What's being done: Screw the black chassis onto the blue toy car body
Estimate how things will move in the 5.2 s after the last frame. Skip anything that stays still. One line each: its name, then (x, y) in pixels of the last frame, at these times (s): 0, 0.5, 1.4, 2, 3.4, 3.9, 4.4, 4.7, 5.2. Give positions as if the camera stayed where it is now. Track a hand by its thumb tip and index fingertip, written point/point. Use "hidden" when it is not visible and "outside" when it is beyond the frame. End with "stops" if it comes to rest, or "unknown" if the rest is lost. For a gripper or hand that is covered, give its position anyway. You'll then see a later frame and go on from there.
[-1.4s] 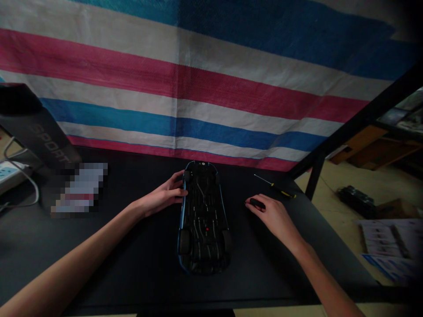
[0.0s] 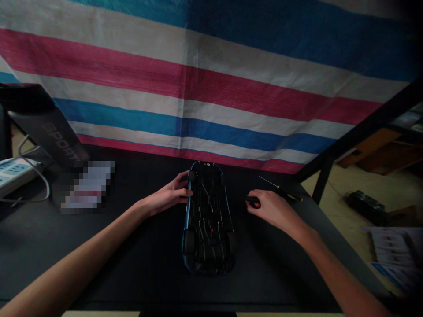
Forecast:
black-handled screwdriver: (253, 201) (209, 191) (208, 176) (201, 179) (202, 184) (200, 184) (203, 181) (204, 182) (206, 181)
right hand: (249, 204)/(250, 207) (200, 201)/(199, 201) (200, 178)/(195, 182) (197, 184)/(192, 182) (197, 185)/(189, 179) (194, 186)/(189, 182) (197, 185)/(189, 177) (198, 183)/(193, 181) (199, 183)/(198, 182)

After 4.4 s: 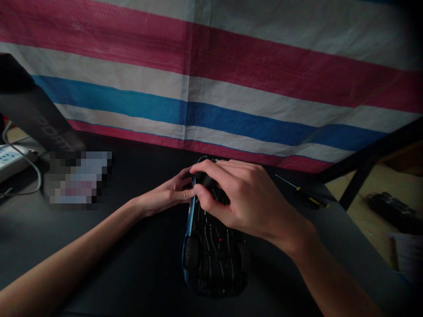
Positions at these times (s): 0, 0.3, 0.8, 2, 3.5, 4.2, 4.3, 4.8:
black-handled screwdriver: (208, 183) (210, 184) (212, 182) (210, 184) (211, 188) (210, 189) (210, 187) (231, 178)
right hand: (199, 188)/(190, 176) (202, 185)/(195, 182) (203, 185)/(202, 183) (196, 181)/(201, 184) (205, 192)/(196, 185) (205, 192)/(198, 189) (203, 190)/(197, 187) (235, 149)/(235, 167)

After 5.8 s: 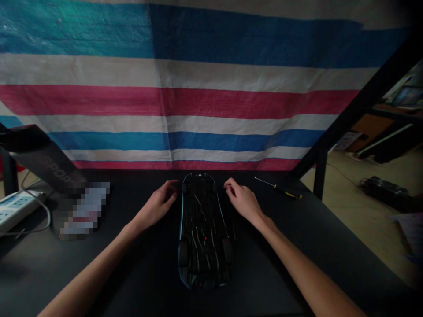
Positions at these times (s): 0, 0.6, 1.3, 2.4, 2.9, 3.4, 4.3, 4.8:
left hand: (177, 195)/(180, 184) (177, 199)/(183, 197) stops

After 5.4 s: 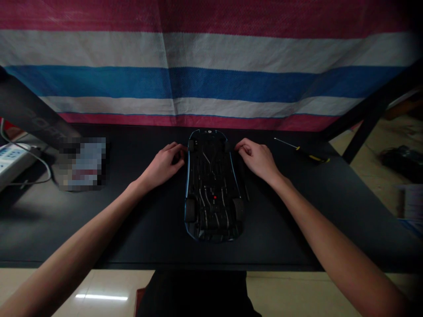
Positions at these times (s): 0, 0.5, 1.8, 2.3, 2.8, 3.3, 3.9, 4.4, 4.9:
black-handled screwdriver: (241, 173) (241, 173) (247, 158) (249, 135) (243, 139) (243, 141) (245, 141) (242, 142) (245, 144)
left hand: (183, 159)/(189, 155) (181, 159)/(189, 155) (229, 183)/(230, 159) (232, 185)/(227, 153) (231, 186)/(228, 152) (230, 186)/(226, 155) stops
right hand: (241, 150)/(236, 152) (240, 150)/(235, 152) (240, 155)/(241, 151) (234, 141)/(238, 145) (231, 143)/(235, 146) (231, 141)/(237, 148) (237, 147)/(227, 144) (234, 149)/(231, 148) (233, 145)/(231, 143)

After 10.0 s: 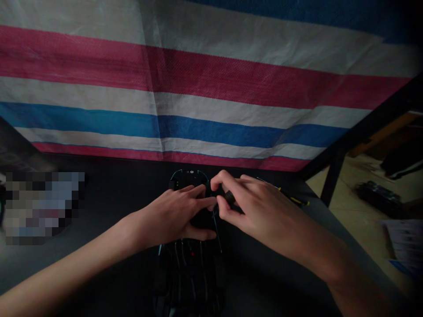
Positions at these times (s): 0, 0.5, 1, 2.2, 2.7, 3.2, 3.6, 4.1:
right hand: (221, 199)/(214, 195) (224, 203)/(220, 201) (224, 203)/(217, 198) (221, 202)/(215, 197) (216, 205)/(215, 204) (217, 207)/(214, 207) (217, 204)/(216, 204) (228, 207)/(216, 207)

